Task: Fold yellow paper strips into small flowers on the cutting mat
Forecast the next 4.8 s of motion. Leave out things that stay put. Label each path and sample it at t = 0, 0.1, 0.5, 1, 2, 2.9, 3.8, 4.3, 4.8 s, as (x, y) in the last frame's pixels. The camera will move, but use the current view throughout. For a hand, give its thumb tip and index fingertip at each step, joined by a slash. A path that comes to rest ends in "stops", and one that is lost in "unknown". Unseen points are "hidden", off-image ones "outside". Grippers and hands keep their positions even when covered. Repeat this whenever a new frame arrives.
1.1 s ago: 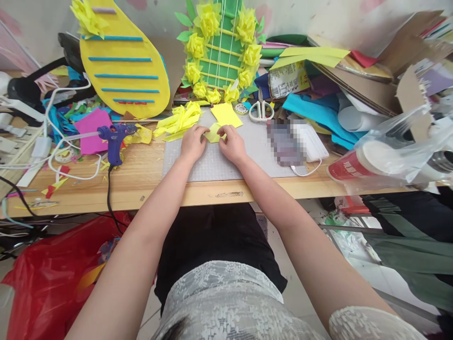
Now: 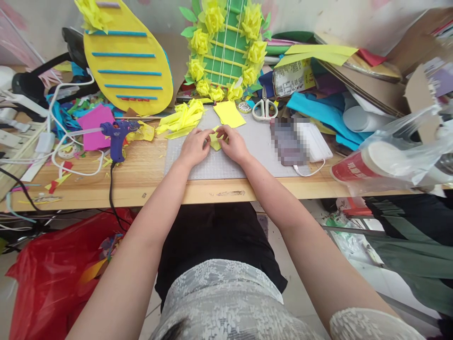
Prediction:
yellow tissue paper piece: (214, 140) (214, 139) (212, 132) (209, 130) (209, 130) stops
left hand: (207, 143)/(215, 134) (207, 142)/(214, 132) (207, 140)/(211, 120) (208, 137)/(204, 118) (206, 139)/(207, 125) (204, 139)/(211, 138) (202, 142)/(209, 131) (203, 140)/(207, 123) (204, 138)/(202, 124)

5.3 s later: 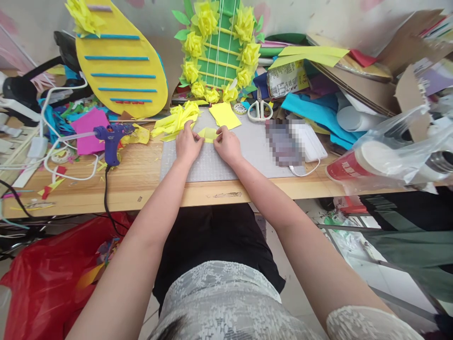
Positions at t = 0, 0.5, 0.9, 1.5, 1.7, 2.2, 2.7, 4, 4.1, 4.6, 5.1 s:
left hand: (201, 140)/(195, 121) (200, 139)/(198, 128) (203, 140)/(207, 141) (197, 141)/(204, 138) (197, 142)/(203, 128) (207, 138)/(212, 127) (203, 126)/(203, 118) (203, 140)/(201, 126) (203, 139)/(201, 126) (202, 139)/(198, 122) (199, 138)/(200, 129)
right hand: (218, 141)/(215, 134) (218, 140)/(214, 135) (218, 140)/(213, 139) (219, 141)/(213, 139) (219, 140)/(213, 137) (227, 135)/(226, 129) (218, 137)/(219, 127) (219, 139)/(216, 135) stops

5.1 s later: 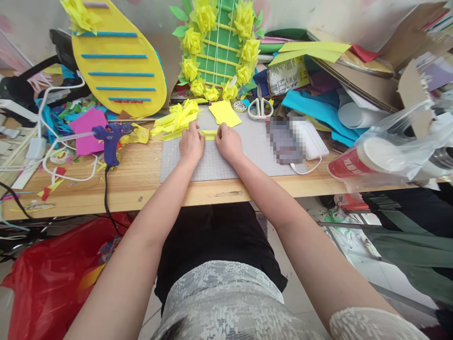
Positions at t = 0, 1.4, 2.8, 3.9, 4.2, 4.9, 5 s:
left hand: (199, 137)/(200, 128) (201, 138)/(207, 139) (204, 139)/(209, 139) (210, 140)/(210, 136) (211, 137)/(211, 137) stops
right hand: (219, 135)/(217, 133) (221, 137)/(218, 132) (218, 139)/(214, 136) (217, 140)/(213, 129) (217, 133)/(219, 122) (212, 131)/(221, 124) (213, 130)/(223, 124)

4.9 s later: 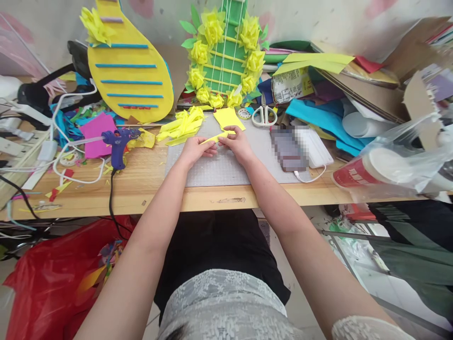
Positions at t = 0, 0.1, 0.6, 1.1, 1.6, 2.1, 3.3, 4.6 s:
left hand: (216, 142)/(216, 145) (216, 142)/(216, 145) (219, 141)/(217, 146) (217, 143)/(217, 148) (220, 143)/(218, 148) (221, 142)/(217, 149) (215, 138)/(211, 140) (193, 123)/(187, 122)
right hand: (216, 137)/(225, 131) (218, 136)/(227, 130) (215, 140)/(223, 131) (222, 130)/(232, 129) (221, 130)/(229, 129) (217, 137)/(226, 131) (224, 132)/(233, 128) (224, 133)/(234, 130)

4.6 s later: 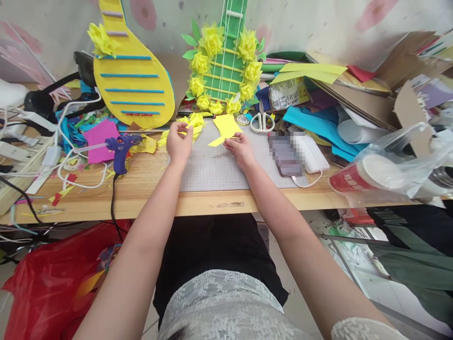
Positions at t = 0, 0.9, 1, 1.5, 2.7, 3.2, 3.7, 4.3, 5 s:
folded yellow paper strip: (185, 129) (188, 118) (191, 118) (209, 140) (215, 143) (214, 142) (221, 141) (218, 138) (224, 142)
left hand: (193, 129)/(188, 128) (189, 131)/(183, 118) (193, 129)/(188, 119) (214, 138)/(209, 135) (214, 139)/(218, 133) (215, 140)/(217, 135) (221, 145)/(227, 148) (220, 143)/(223, 148) (226, 143)/(224, 144)
right hand: (223, 138)/(233, 136) (224, 140)/(228, 137) (225, 140)/(229, 136) (219, 140)/(223, 131) (217, 140)/(225, 133) (218, 134)/(225, 132) (225, 131)/(232, 127) (217, 131)/(227, 134) (221, 128)/(226, 136)

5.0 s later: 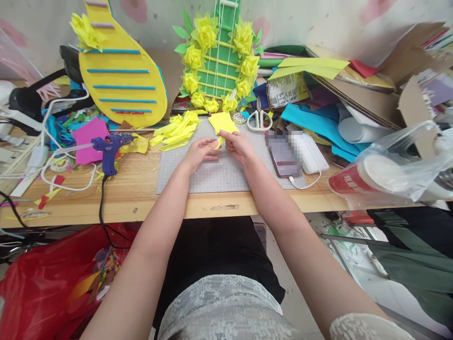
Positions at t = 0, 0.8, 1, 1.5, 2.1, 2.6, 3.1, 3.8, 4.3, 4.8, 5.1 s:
yellow tissue paper piece: (219, 142) (194, 136) (193, 135) (193, 131) (206, 134) (213, 140) (215, 143) (211, 140) (210, 139) (211, 141) (215, 141)
folded yellow paper strip: (219, 143) (193, 137) (193, 135) (192, 132) (205, 135) (212, 141) (214, 144) (211, 141) (210, 140) (210, 142) (214, 142)
left hand: (220, 143)/(219, 144) (195, 133)/(197, 137) (193, 132)/(195, 135) (191, 131)/(195, 131) (206, 137)/(209, 136) (215, 147)/(216, 148) (217, 153)/(218, 152) (216, 144)/(214, 150) (215, 144)/(212, 150) (212, 146)/(214, 151) (215, 147)/(218, 152)
right hand: (215, 128)/(222, 136) (229, 127)/(230, 125) (230, 128)/(231, 117) (219, 130)/(219, 119) (208, 127)/(213, 124) (214, 130)/(219, 133) (215, 132)/(223, 137) (206, 136)/(216, 144) (207, 131)/(215, 139) (208, 125)/(217, 137) (214, 122)/(216, 134)

